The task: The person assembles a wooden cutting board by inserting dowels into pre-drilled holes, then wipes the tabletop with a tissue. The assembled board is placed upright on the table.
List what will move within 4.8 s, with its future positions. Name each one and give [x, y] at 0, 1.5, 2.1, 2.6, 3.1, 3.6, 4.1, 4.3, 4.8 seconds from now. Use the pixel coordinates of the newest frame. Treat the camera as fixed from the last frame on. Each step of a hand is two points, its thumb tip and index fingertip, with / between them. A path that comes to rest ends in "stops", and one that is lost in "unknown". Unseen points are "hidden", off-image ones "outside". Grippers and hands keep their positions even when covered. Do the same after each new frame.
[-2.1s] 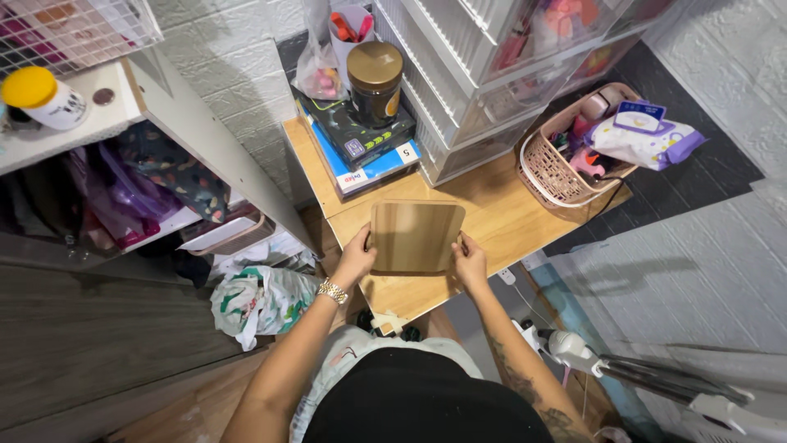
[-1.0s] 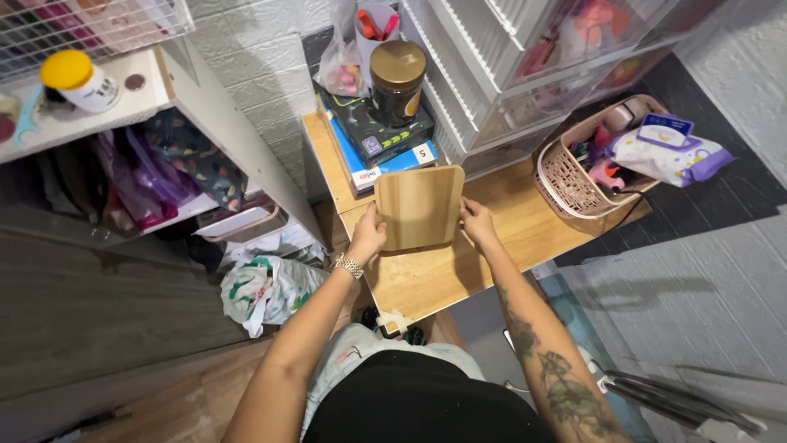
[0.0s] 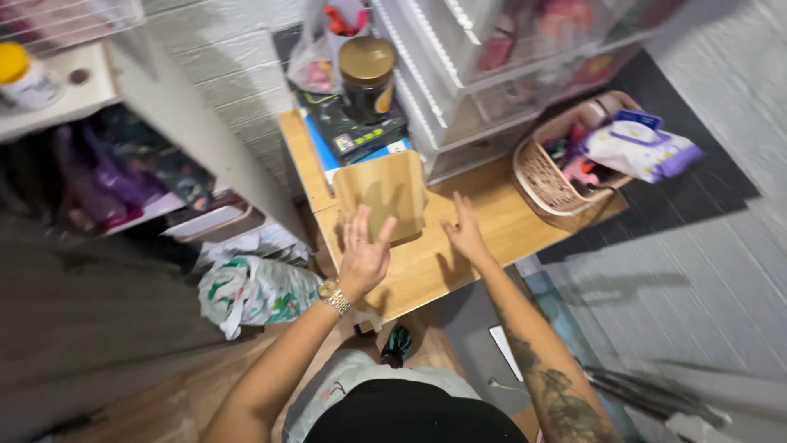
white wet wipe: hidden hidden [671, 76] [620, 140] [505, 197] [491, 211] [513, 219] [494, 221] [488, 183]
left hand: [384, 243]/[386, 214] [546, 187]/[560, 151] [565, 178]/[578, 135] [611, 116]/[607, 111] [489, 204]/[462, 181] [364, 225]/[335, 211] [372, 219]/[340, 191] [367, 209]/[351, 190] [353, 218]/[340, 204]
right hand: [443, 219]/[458, 191] [627, 129]/[625, 121] [694, 67]/[694, 66] [651, 116]/[642, 108] [534, 196]/[547, 177] [470, 210]/[489, 194] [485, 219]/[511, 193] [470, 225]/[486, 196] [458, 181]/[479, 163]

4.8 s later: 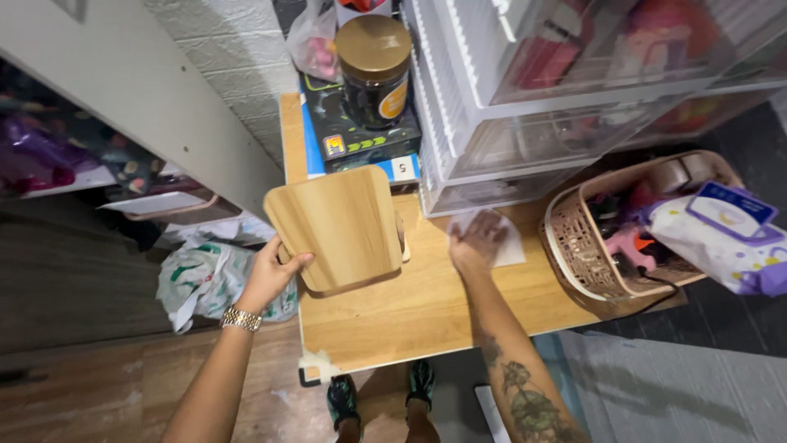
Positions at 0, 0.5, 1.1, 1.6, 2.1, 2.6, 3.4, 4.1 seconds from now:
wooden board with stand: [337, 229] [220, 234] [144, 259] [116, 270] [124, 265] [127, 261] [138, 275] [210, 252]
white wet wipe: [489, 237] [507, 270] [397, 231] [405, 218] [394, 222] [317, 249] [368, 314] [448, 332]
left hand: [309, 256]/[300, 235] [205, 282]/[188, 267] [138, 307]/[118, 292] [118, 319]/[100, 306] [125, 315]/[107, 304] [126, 311]/[110, 297] [136, 323]/[115, 304] [198, 299]/[178, 280]
right hand: [454, 227]/[485, 211] [471, 251]/[506, 239] [366, 225]/[404, 205] [389, 213]/[387, 205] [374, 218]/[379, 213] [284, 272]/[295, 239] [336, 336]/[360, 294] [409, 346]/[434, 314]

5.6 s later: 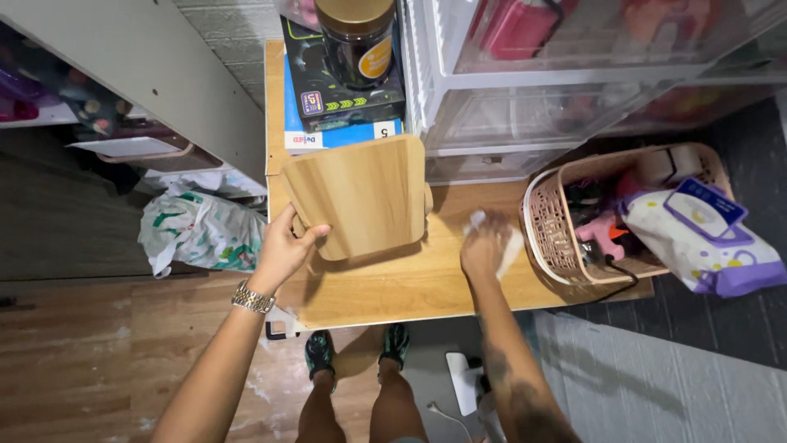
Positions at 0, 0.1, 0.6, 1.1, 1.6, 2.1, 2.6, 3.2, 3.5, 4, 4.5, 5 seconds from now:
wooden board with stand: [358, 197] [364, 200] [436, 200] [473, 187] [478, 192] [478, 187] [477, 189] [478, 180] [495, 179] stops
white wet wipe: [496, 240] [492, 230] [488, 281] [484, 278] [484, 278] [485, 279] [510, 217] [514, 209] [432, 263] [361, 197] [285, 198] [293, 145]
left hand: [326, 226]/[316, 200] [332, 228]/[323, 201] [395, 219]/[386, 198] [430, 201]/[417, 179] [436, 206]/[421, 190] [436, 201]/[419, 176] [438, 218]/[409, 184] [425, 222]/[405, 177] [361, 236]/[339, 200] [267, 245]/[260, 216] [262, 211]/[263, 192] [232, 184]/[233, 170]
right hand: [472, 230]/[491, 213] [471, 222]/[487, 204] [463, 271]/[480, 252] [461, 269]/[477, 250] [461, 270]/[479, 249] [463, 270]/[478, 250] [529, 205]/[528, 192] [532, 201]/[523, 194] [428, 270]/[437, 248] [333, 202]/[356, 184] [269, 210]/[282, 180] [278, 165]/[279, 133]

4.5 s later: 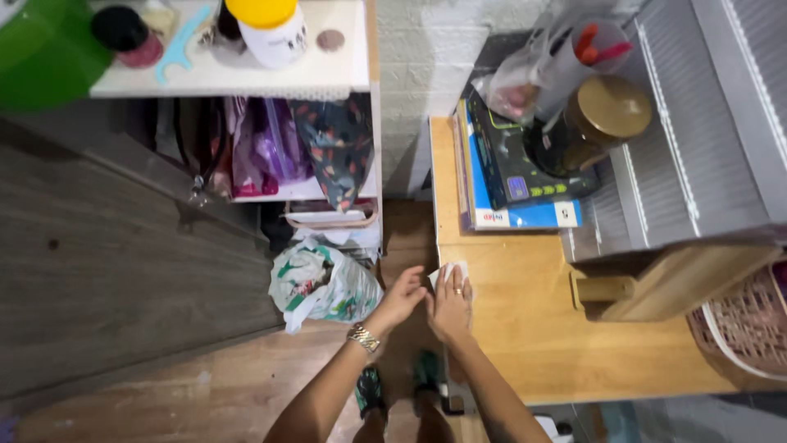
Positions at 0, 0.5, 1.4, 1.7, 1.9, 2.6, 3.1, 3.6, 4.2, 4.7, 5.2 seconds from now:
white wet wipe: [450, 277] [451, 224] [432, 155] [440, 228] [501, 303] [554, 360] [655, 359] [549, 324] [691, 385] [587, 338] [444, 320]
left hand: [424, 288]/[420, 267] [401, 260]/[394, 244] [390, 275]/[386, 260] [411, 299]/[411, 283] [423, 322]/[424, 307] [430, 353]/[432, 339] [440, 374]/[441, 362] [472, 378]/[472, 365] [528, 395]/[544, 373] [509, 370]/[512, 370] [457, 340]/[454, 324]
right hand: [432, 288]/[448, 259] [433, 241]/[439, 211] [414, 168]/[440, 145] [424, 247]/[447, 219] [467, 310]/[493, 284] [529, 359]/[555, 345] [621, 340]/[651, 339] [525, 337]/[534, 318] [717, 393]/[704, 376] [578, 351]/[587, 333] [454, 306]/[433, 308]

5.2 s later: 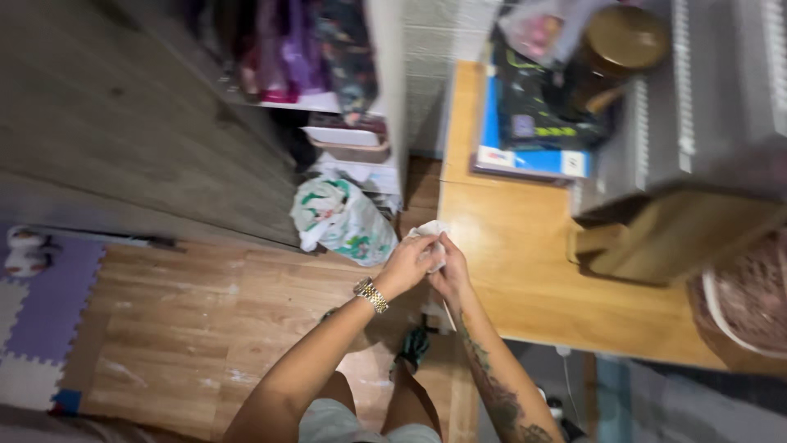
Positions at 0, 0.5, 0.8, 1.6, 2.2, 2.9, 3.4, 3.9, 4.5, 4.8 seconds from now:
white wet wipe: [429, 239] [339, 210] [329, 199] [333, 182] hidden hidden hidden hidden hidden hidden
left hand: [435, 253]/[435, 238] [328, 211]/[329, 207] [318, 209]/[319, 202] [336, 209]/[348, 191] [334, 206]/[334, 199] [341, 182]/[345, 186] [378, 180]/[411, 183] [651, 290]/[734, 297] outside outside
right hand: [443, 232]/[424, 232] [340, 205]/[340, 211] [332, 198]/[333, 193] [356, 172]/[352, 175] [339, 219]/[333, 212] [394, 231]/[392, 244] [517, 308]/[500, 322] outside outside outside

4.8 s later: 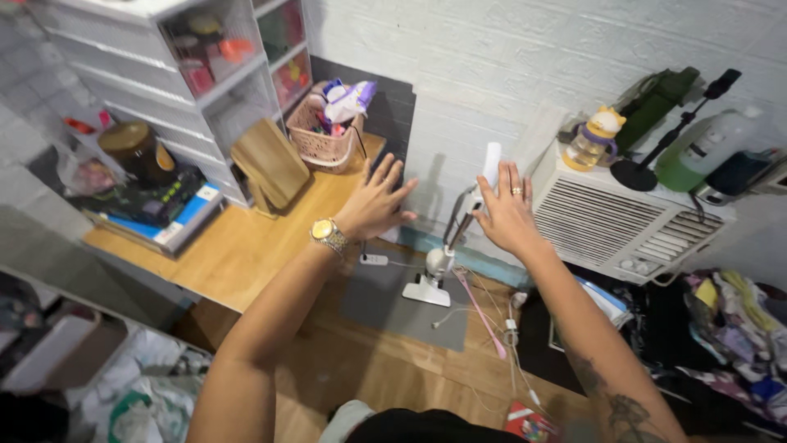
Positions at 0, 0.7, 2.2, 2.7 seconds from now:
left hand: [413, 218]/[415, 180] [430, 242]/[435, 204] [369, 246]/[367, 198] [365, 246]/[362, 197]
right hand: [474, 214]/[480, 179] [487, 242]/[497, 206] [413, 229]/[414, 188] [411, 222]/[414, 180]

